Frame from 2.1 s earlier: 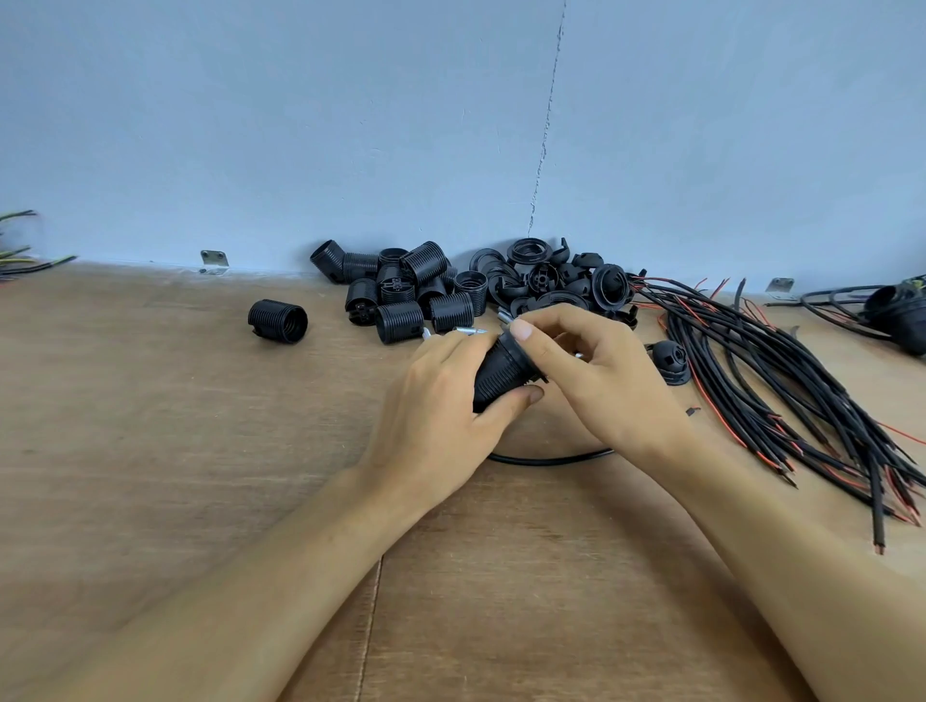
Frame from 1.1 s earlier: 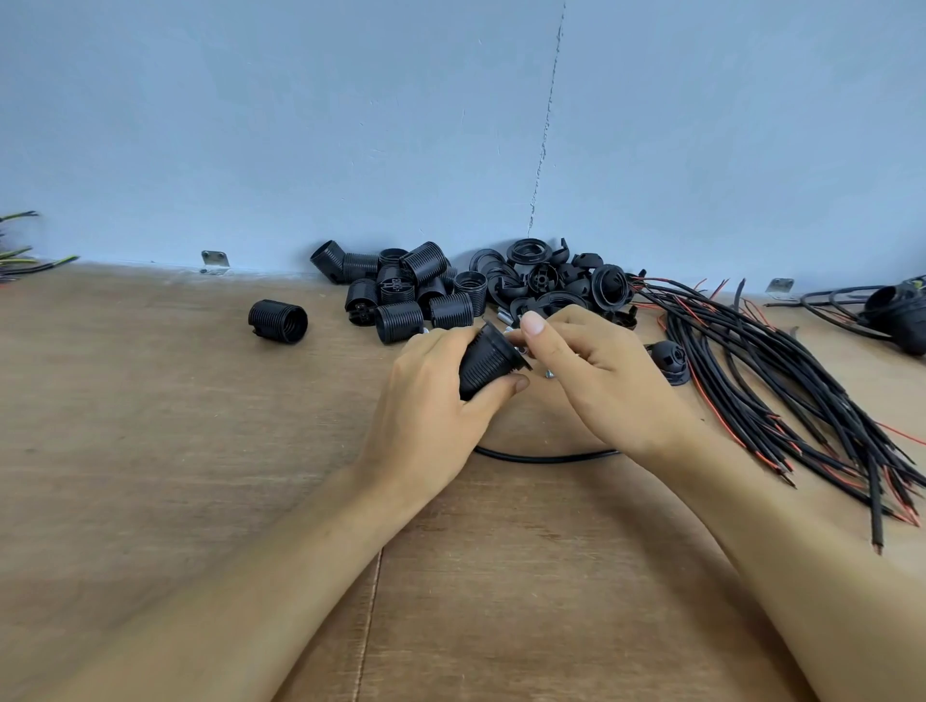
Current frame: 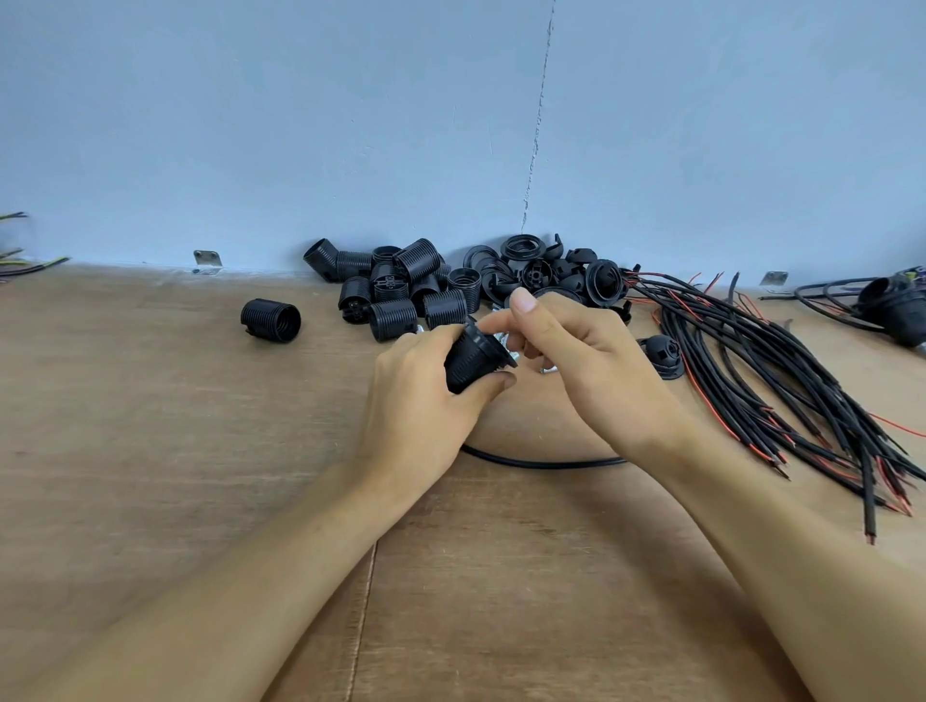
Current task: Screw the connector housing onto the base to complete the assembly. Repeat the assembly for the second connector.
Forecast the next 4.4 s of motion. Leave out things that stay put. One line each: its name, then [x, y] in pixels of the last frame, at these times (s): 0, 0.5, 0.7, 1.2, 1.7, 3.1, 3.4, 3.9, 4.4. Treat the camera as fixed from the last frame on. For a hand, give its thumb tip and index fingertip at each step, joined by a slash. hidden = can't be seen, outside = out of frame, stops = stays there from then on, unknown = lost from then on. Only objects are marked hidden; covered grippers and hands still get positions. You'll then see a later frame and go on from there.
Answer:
black lamp socket with cable: [475, 358] [467, 352] [464, 349] [429, 336] [496, 332] [652, 247] [739, 215] [779, 287] [799, 295]
left hand: [511, 374]/[485, 342] [506, 365]/[479, 335] [510, 356]/[477, 332] [428, 295]/[426, 310] [483, 315]/[473, 299] [557, 386]/[554, 396] [563, 384]/[559, 394] stops
right hand: [515, 297]/[480, 337] [528, 308]/[533, 359] [522, 306]/[514, 354] [448, 389]/[440, 391] [478, 355]/[503, 301] [663, 261]/[681, 222] [765, 236]/[783, 202] [733, 321]/[753, 313] [699, 320]/[758, 334]

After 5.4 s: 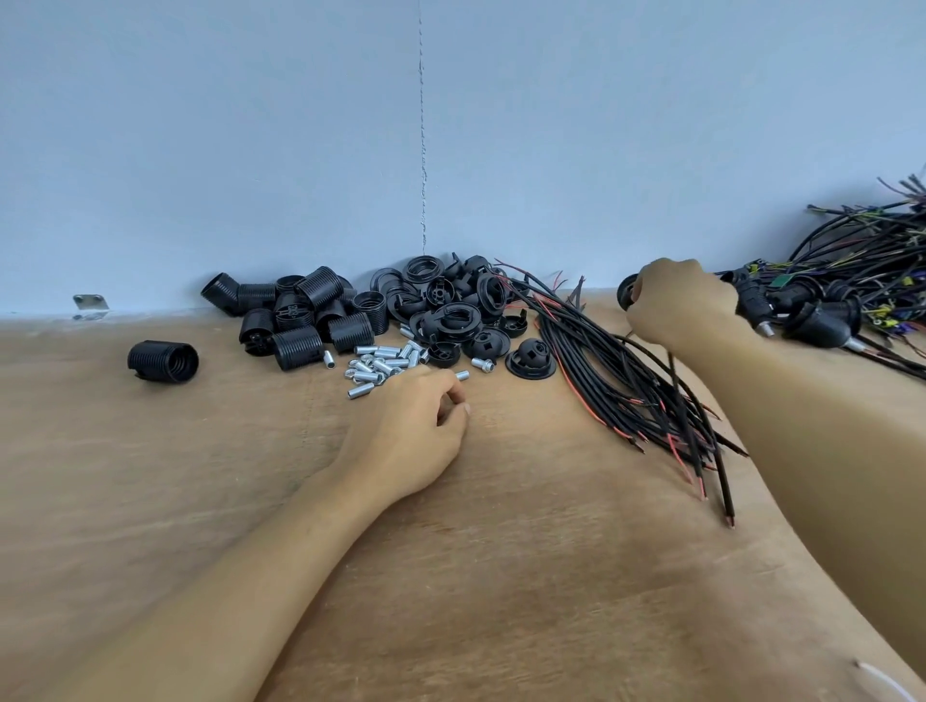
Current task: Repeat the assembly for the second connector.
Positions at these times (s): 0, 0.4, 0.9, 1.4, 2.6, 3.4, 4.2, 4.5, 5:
black lamp socket with cable: [632, 292] [647, 295] [617, 297] [591, 293] [624, 279] [589, 289] stops
black plastic socket cap: [532, 353] [532, 353] [532, 353] [532, 353] [532, 353] [506, 354] [400, 389] [402, 388] [391, 372]
left hand: [463, 400]/[464, 405] [462, 398]/[462, 404] [464, 399]/[463, 404] [465, 399]/[465, 404] [462, 400]/[462, 406] [430, 396]/[445, 395] [429, 396]/[448, 361] [426, 388]/[439, 358] [420, 397]/[424, 347]
right hand: [660, 306]/[659, 298] [670, 323]/[669, 330] [659, 330]/[665, 322] [546, 326]/[580, 347] [604, 322]/[596, 304] [523, 332]/[531, 317] [436, 378]/[435, 377] [482, 372]/[482, 354] [482, 354]/[470, 348]

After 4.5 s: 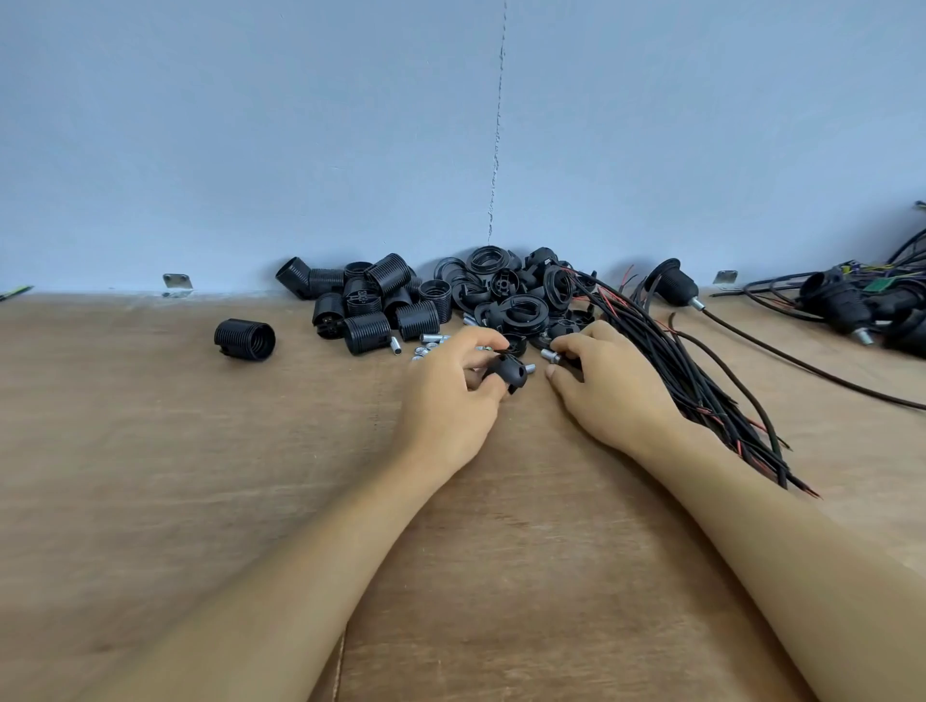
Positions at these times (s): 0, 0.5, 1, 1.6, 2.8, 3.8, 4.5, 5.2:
black plastic socket cap: [506, 372] [488, 357] [501, 364] [501, 357] [502, 355] [496, 353] [501, 358] [502, 362]
small threaded metal tube: [550, 355] [549, 350] [535, 348] [520, 344] [526, 345] [526, 345] [519, 353] [524, 360]
left hand: [495, 378]/[512, 349] [489, 387]/[494, 337] [519, 387]/[522, 342] [509, 378]/[505, 341] [509, 340]/[513, 363] [487, 334]/[508, 356] [494, 355]/[504, 341] [499, 376]/[504, 339]
right hand: [549, 366]/[548, 347] [551, 347]/[538, 340] [538, 339]/[524, 339] [529, 344]/[522, 338] [532, 350]/[525, 342] [530, 350]/[526, 337] [527, 342]/[527, 347] [530, 329]/[540, 380]

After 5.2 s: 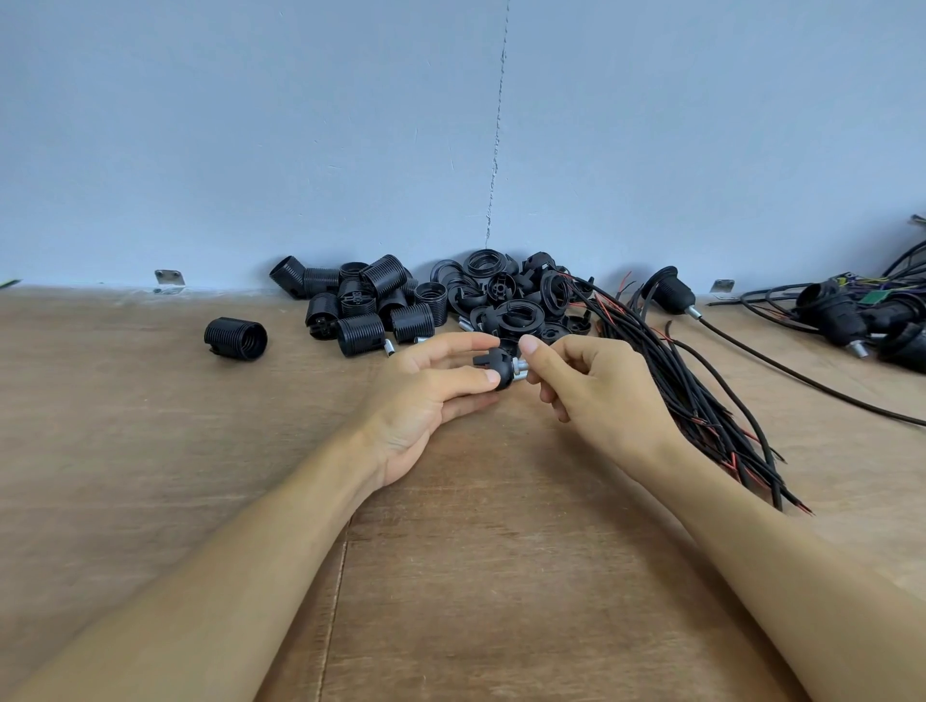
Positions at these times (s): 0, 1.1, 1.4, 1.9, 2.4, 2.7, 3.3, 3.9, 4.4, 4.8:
black plastic socket cap: [496, 368] [495, 368] [496, 368] [500, 373] [507, 381] [518, 382] [509, 384] [522, 377] [496, 374] [499, 378]
small threaded metal tube: [519, 366] [516, 365] [518, 364] [522, 370] [530, 372] [531, 370] [528, 378] [545, 367] [525, 376] [525, 376]
left hand: [493, 381]/[499, 344] [496, 387]/[499, 347] [497, 384]/[500, 346] [499, 385]/[500, 355] [499, 382]/[505, 359] [518, 370]/[518, 365] [525, 405]/[523, 370] [514, 383]/[529, 351] [517, 386]/[514, 333] [521, 392]/[520, 353]
right hand: [526, 335]/[535, 387] [523, 342]/[532, 386] [531, 333]/[531, 368] [529, 348]/[536, 384] [538, 336]/[555, 399] [534, 337]/[555, 387] [535, 359]/[562, 400] [535, 337]/[561, 387] [612, 369]/[622, 363] [647, 366]/[638, 351]

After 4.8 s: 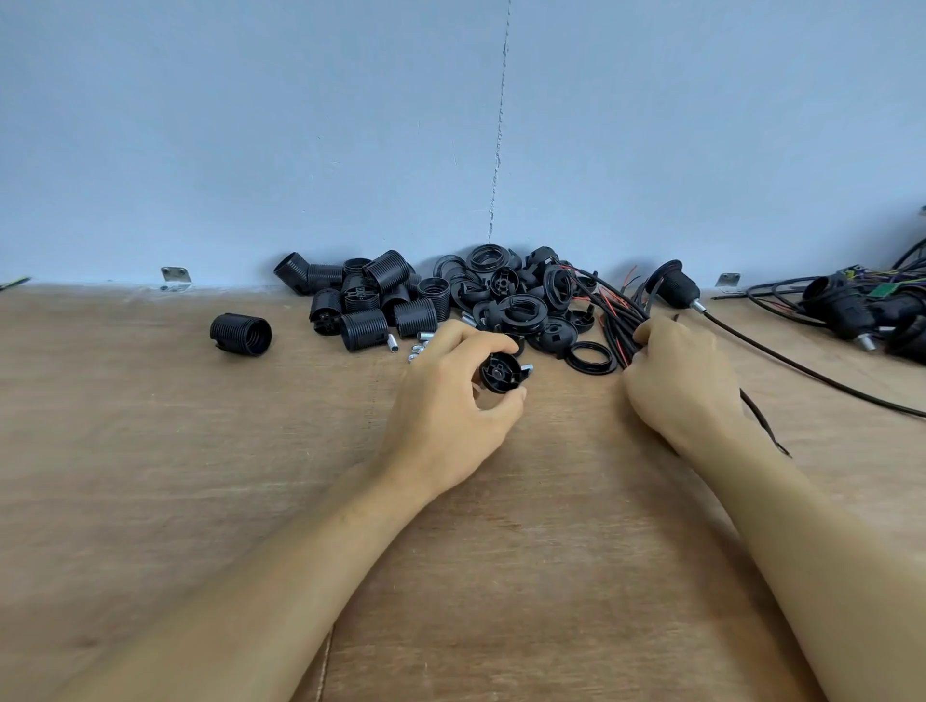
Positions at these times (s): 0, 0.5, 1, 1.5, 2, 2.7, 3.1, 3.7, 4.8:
black plastic socket cap: [501, 372] [502, 376] [504, 377] [498, 381] [487, 375] [495, 377] [492, 373] [492, 374] [471, 344]
small threaded metal tube: [527, 369] [527, 368] [528, 370] hidden hidden hidden hidden hidden [493, 352]
black cable with red wire: [645, 330] [644, 341] [577, 321] [589, 284] [582, 300] [575, 316] [606, 269] [599, 270] [385, 312]
left hand: [522, 385]/[521, 346] [521, 389]/[519, 350] [529, 392]/[519, 347] [519, 397]/[513, 365] [509, 389]/[502, 355] [519, 391]/[504, 346] [512, 388]/[493, 353] [511, 390]/[500, 357] [486, 328]/[487, 324]
right hand: [650, 359]/[641, 344] [631, 298]/[613, 305] [577, 290]/[545, 299] [589, 280]/[557, 287] [586, 304]/[560, 281] [581, 305]/[560, 291] [584, 292]/[576, 275] [568, 304]/[558, 287] [509, 364]/[505, 370]

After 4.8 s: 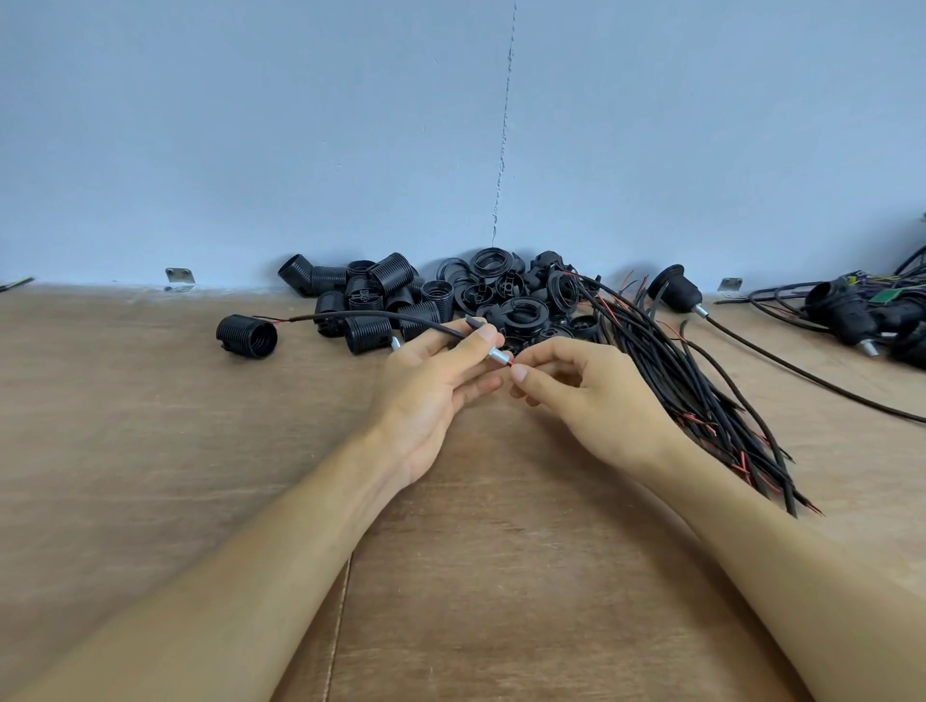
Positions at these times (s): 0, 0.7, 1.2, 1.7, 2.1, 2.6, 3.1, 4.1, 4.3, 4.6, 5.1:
black plastic socket cap: [476, 347] [445, 334] [459, 340] [477, 349] [474, 340] [493, 357] [504, 357] [529, 377] [529, 375] [537, 367] [531, 386]
small threaded metal tube: [498, 356] [465, 329] [480, 336] [499, 346] [496, 333] [519, 356] hidden hidden hidden hidden hidden
black cable with red wire: [391, 316] [539, 322] [534, 333] [553, 345] [569, 320] [555, 355] [578, 377] [643, 397] [643, 396] stops
left hand: [491, 332]/[492, 328] [456, 319]/[455, 322] [465, 319]/[471, 328] [483, 333]/[483, 333] [480, 330]/[481, 326] [501, 349]/[501, 342] [487, 356]/[506, 352] [485, 378]/[479, 339] [484, 373]/[474, 347] [419, 332]/[426, 301] [429, 324]/[419, 293]
right hand: [514, 368]/[510, 374] [652, 315]/[649, 320] [569, 334]/[577, 273] [552, 343]/[544, 341] [575, 318]/[569, 307] [558, 335]/[568, 355] [528, 362]/[523, 357] [515, 376]/[491, 365] [501, 370]/[494, 372] [502, 361]/[504, 371] [494, 391]/[487, 384]

